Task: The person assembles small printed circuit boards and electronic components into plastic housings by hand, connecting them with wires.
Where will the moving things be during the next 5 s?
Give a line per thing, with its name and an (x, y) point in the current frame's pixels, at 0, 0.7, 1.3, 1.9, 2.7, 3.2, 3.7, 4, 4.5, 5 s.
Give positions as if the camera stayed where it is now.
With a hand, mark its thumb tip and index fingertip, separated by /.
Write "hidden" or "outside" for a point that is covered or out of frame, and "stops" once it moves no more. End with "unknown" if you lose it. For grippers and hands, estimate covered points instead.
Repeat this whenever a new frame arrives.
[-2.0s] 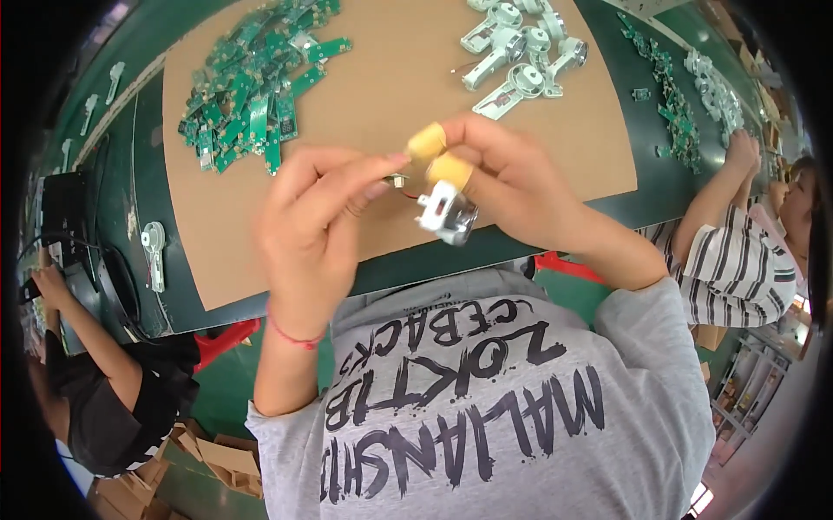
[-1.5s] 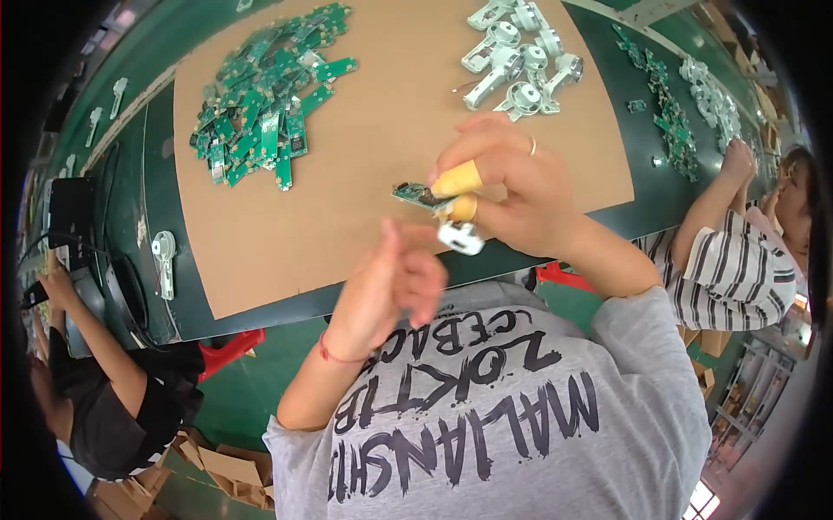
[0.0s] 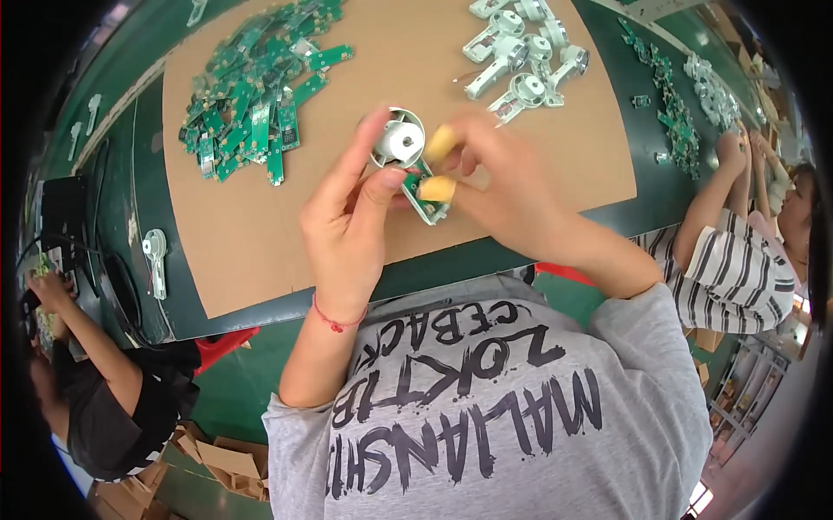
white plastic fan housing: (407, 159) outside (196, 2) stops
green circuit board: (420, 190) outside outside hidden hidden hidden hidden hidden hidden hidden
white plastic fan housing: hidden outside outside (416, 163) (468, 240) (458, 277) (472, 294) (486, 314) (434, 299) (428, 227)
green circuit board: (331, 57) (331, 57) (331, 57) (347, 61) (373, 192) (399, 216) (405, 240) (413, 260) (391, 252) (429, 202)
left hand: (400, 168)/(365, 103) (360, 106)/(313, 70) (348, 130)/(342, 102) (339, 67)/(345, 58) (381, 195)/(394, 193) (374, 184)/(410, 231) (387, 230)/(406, 251) (422, 270)/(410, 275) (353, 241)/(413, 268) (380, 178)/(435, 205)
right hand: (432, 181)/(430, 161) outside outside (458, 160)/(446, 150) (452, 195)/(437, 189) (445, 230)/(436, 219) (455, 248)/(454, 242) (464, 265)/(470, 265) (445, 247)/(434, 253) (434, 197)/(443, 178)

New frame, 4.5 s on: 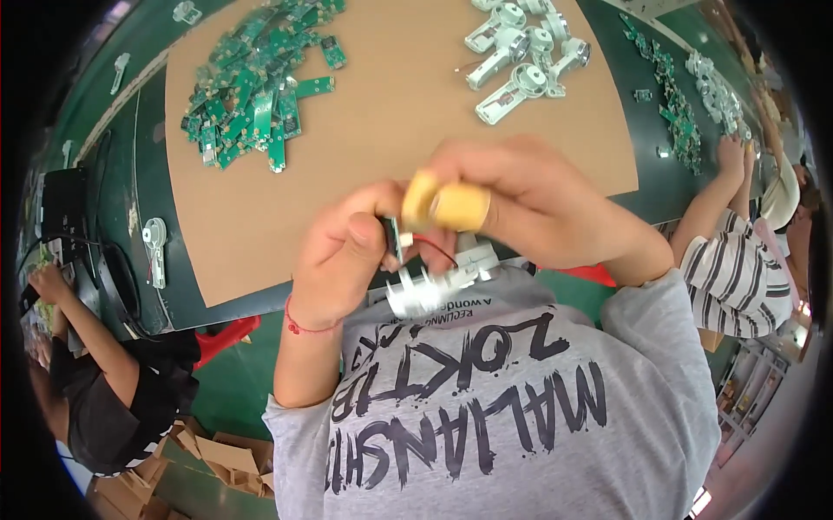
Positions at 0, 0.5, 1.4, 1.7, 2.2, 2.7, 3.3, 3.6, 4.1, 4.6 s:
white plastic fan housing: (436, 285) (429, 216) (400, 149) (405, 133) outside outside hidden hidden hidden hidden
green circuit board: (392, 239) (431, 190) (423, 187) (423, 168) outside outside hidden hidden hidden hidden
white plastic fan housing: hidden hidden hidden hidden outside outside (412, 121) (430, 183) (426, 186) (445, 189)
green circuit board: (314, 87) (314, 87) (314, 87) (314, 87) (314, 87) (314, 87) (326, 90) (406, 170) stops
left hand: (354, 221)/(414, 254) (382, 167)/(437, 195) (390, 148)/(367, 89) (392, 137)/(373, 80) (379, 85)/(312, 55) (435, 140)/(436, 98) (314, 109)/(322, 81) (403, 170)/(397, 158) (404, 176)/(402, 164) (406, 173)/(400, 165)
right hand: (448, 230)/(436, 237) (436, 182)/(445, 162) (432, 170)/(426, 154) (431, 147)/(425, 115) outside outside (463, 127)/(426, 98) (450, 193)/(440, 179) (448, 196)/(442, 180) (458, 179)/(444, 173)

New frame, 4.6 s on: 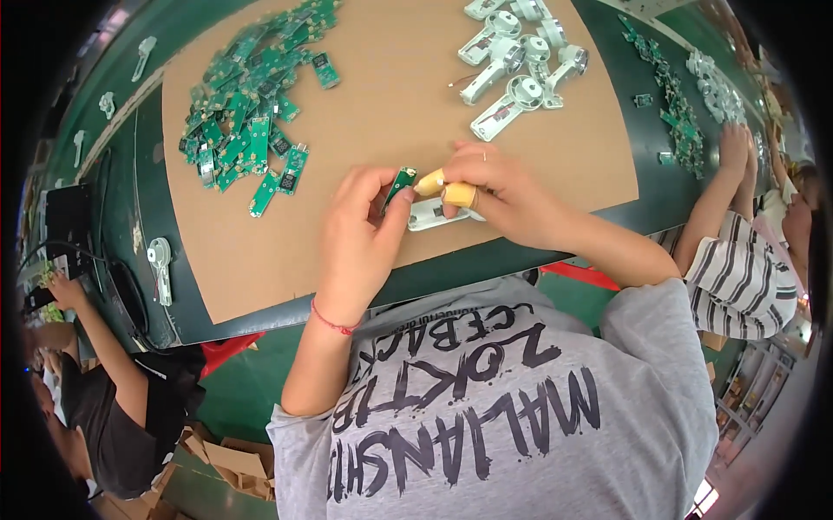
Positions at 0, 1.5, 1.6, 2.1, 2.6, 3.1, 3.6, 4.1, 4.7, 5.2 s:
white plastic fan housing: (440, 212) (439, 239) (441, 242) (436, 258) (437, 261) (456, 234) (444, 234) (402, 181) (397, 157) (401, 21)
green circuit board: (398, 188) (410, 196) (409, 199) (398, 220) (408, 200) (415, 201) (414, 192) (426, 210) (415, 191) (417, 43)
left hand: (402, 192)/(396, 184) (409, 203)/(417, 154) (409, 211)/(415, 163) (409, 219)/(416, 179) (398, 214)/(411, 157) (411, 204)/(374, 129) (411, 191)/(433, 171) (400, 188)/(373, 130) (386, 168)/(360, 115) (351, 130)/(293, 87)
right hand: (455, 197)/(441, 191) (438, 204)/(450, 185) (440, 204)/(455, 189) (437, 218)/(441, 198) (435, 208)/(440, 187) (435, 188)/(427, 172) (446, 181)/(445, 162) (439, 182)/(429, 177) (426, 178)/(430, 152) (424, 37)/(423, 67)

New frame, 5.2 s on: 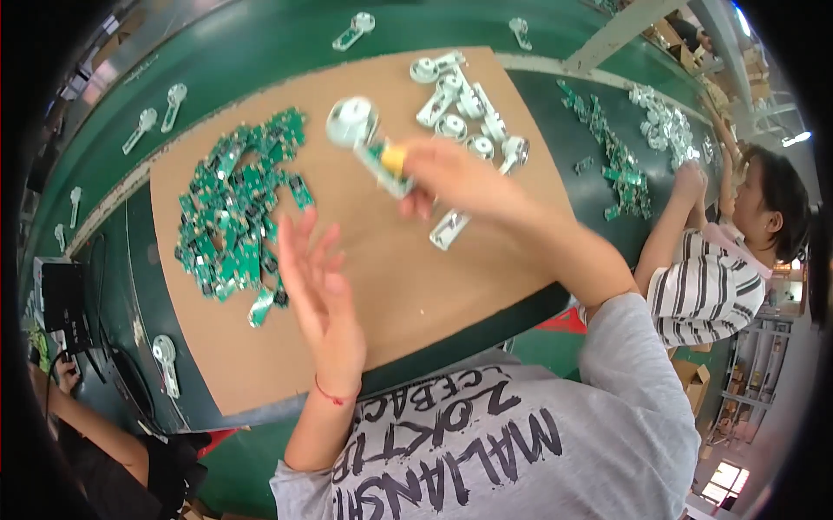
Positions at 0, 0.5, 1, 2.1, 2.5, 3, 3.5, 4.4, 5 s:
white plastic fan housing: (367, 140) (222, 69) stops
green circuit board: (383, 165) (410, 27) hidden hidden hidden hidden hidden hidden hidden
white plastic fan housing: (436, 66) (436, 66) (378, 245) (420, 349) (431, 369) (435, 368) (413, 344) (400, 329) (378, 317)
green circuit board: (301, 192) (301, 192) (301, 192) (362, 312) (386, 316) (399, 324) (378, 309) (407, 270) (403, 327)
left hand: (339, 267)/(282, 217) (367, 275)/(355, 233) (334, 285)/(333, 268) (379, 302)/(375, 283) (383, 311)/(389, 292) (381, 324)/(393, 306) (377, 300)/(335, 268) (372, 288)/(398, 263) (378, 301)/(346, 248)
right hand: (388, 157)/(389, 184) (421, 21)/(439, 20) (412, 237)/(390, 228) (409, 303)/(399, 297) (412, 318)/(406, 319) (413, 317)/(406, 328) (398, 297)/(392, 285) (436, 276)/(424, 259) (413, 304)/(403, 296)

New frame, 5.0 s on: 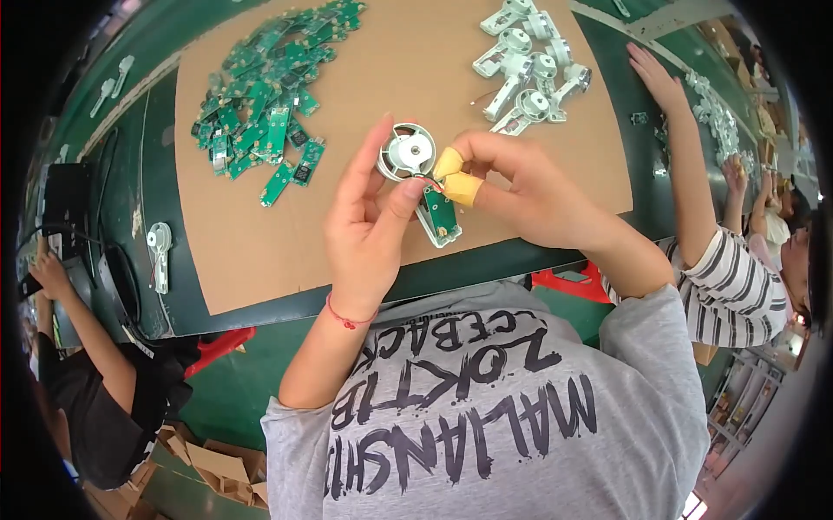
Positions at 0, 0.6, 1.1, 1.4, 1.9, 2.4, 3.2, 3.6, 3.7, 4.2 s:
white plastic fan housing: (418, 175) (407, 150) outside outside hidden hidden hidden hidden hidden hidden
green circuit board: (439, 211) (426, 178) outside outside hidden hidden hidden hidden hidden hidden
white plastic fan housing: (508, 87) (508, 87) (508, 87) (508, 87) (493, 111) (427, 183) (471, 223) (478, 247) (479, 250) (485, 253)
green circuit board: (308, 162) (308, 162) (308, 162) (308, 162) (308, 162) (308, 162) (362, 143) (404, 177) (410, 173) (425, 168)
left hand: (413, 180)/(387, 119) (397, 160)/(370, 106) (381, 123)/(344, 88) (420, 135)/(409, 100) (433, 160)/(434, 124) (419, 177)/(415, 156) (363, 177)/(363, 154) (410, 178)/(415, 143) (408, 180)/(418, 143) (386, 188)/(411, 138)
right hand: (453, 189)/(442, 181) (432, 173)/(438, 157) outside/(457, 0) outside (513, 125)/(493, 93) (443, 169)/(429, 148) (455, 174)/(440, 173) (446, 180)/(436, 189) (447, 180)/(437, 191) (452, 174)/(442, 197)

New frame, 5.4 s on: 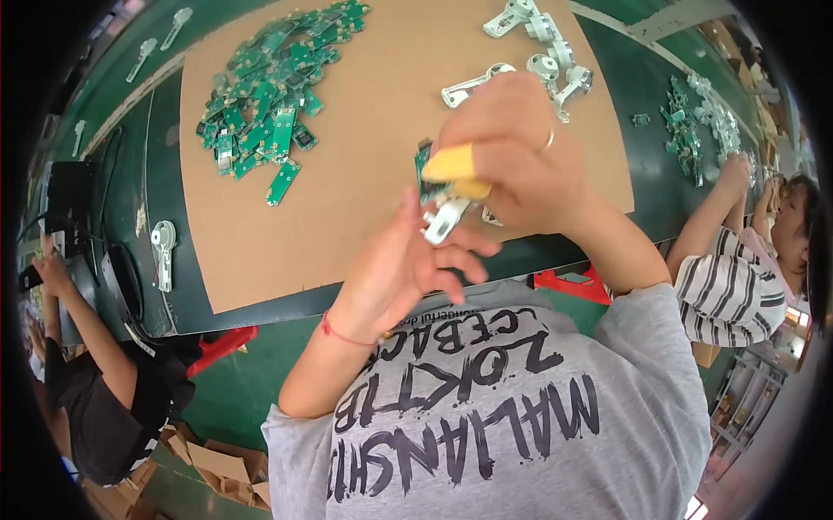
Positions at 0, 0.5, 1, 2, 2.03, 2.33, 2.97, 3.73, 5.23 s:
white plastic fan housing: (445, 218) (412, 175) (406, 152) hidden hidden hidden hidden hidden hidden
green circuit board: (427, 172) (461, 205) (425, 188) hidden hidden hidden hidden hidden hidden
white plastic fan housing: (504, 196) (504, 196) (504, 196) (504, 196) (504, 196) (489, 207) (446, 203) (447, 206) (431, 230)
green circuit board: (282, 182) (282, 182) (282, 182) (282, 182) (282, 182) (282, 182) (282, 182) (344, 178) (404, 199)
left hand: (407, 188)/(458, 192) (407, 180)/(382, 117) (400, 157)/(372, 101) (437, 152)/(425, 135) (443, 162)/(435, 156) (482, 225)/(467, 208) (434, 224)/(426, 210) (348, 189)/(342, 175) (403, 214)/(400, 174)
right hand: (448, 176)/(449, 162) (457, 184)/(444, 185) (435, 175)/(434, 155) outside outside (514, 199)/(505, 187) (480, 208)/(475, 198) (461, 190)/(447, 172) (449, 194)/(432, 172)

